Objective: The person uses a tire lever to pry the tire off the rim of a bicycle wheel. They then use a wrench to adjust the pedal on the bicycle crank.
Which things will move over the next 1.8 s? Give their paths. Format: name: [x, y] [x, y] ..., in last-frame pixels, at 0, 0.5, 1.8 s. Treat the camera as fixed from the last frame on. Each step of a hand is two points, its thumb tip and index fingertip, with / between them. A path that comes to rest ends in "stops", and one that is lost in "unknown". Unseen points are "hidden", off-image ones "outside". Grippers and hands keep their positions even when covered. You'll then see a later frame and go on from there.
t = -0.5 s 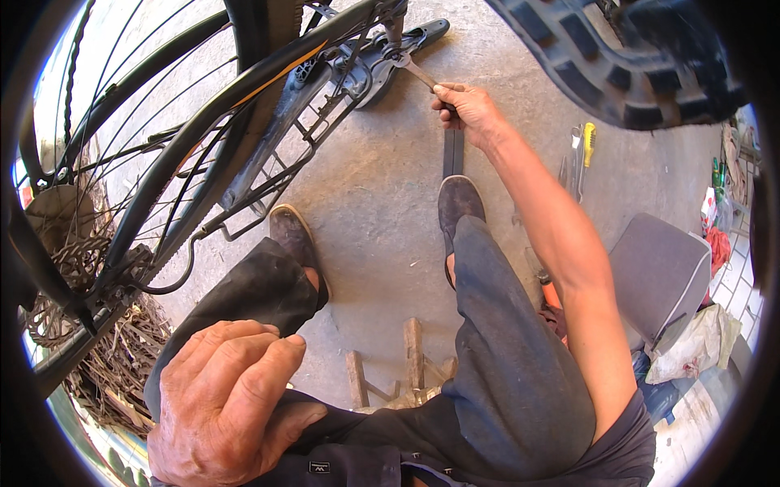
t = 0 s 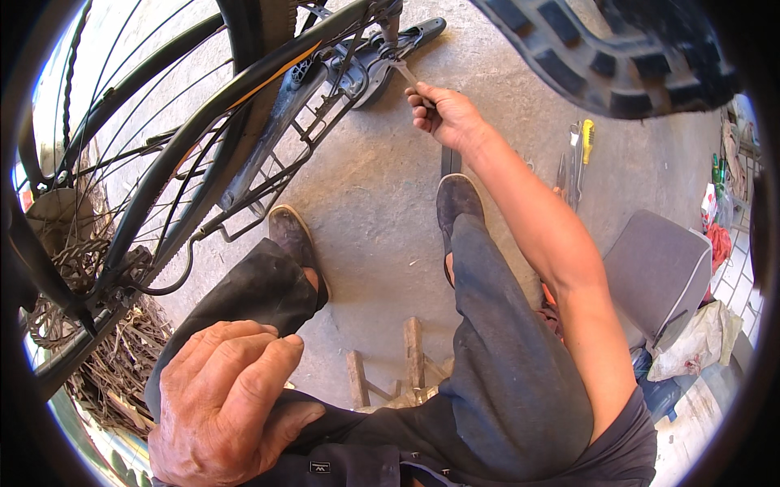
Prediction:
rusty open-end wrench: [414, 84] [410, 82] [461, 169]
left hand: [334, 420]/[289, 349] [333, 423]/[290, 351] [293, 396]/[286, 343]
right hand: [419, 85]/[412, 92] [416, 88]/[410, 96] [525, 194]/[538, 188]

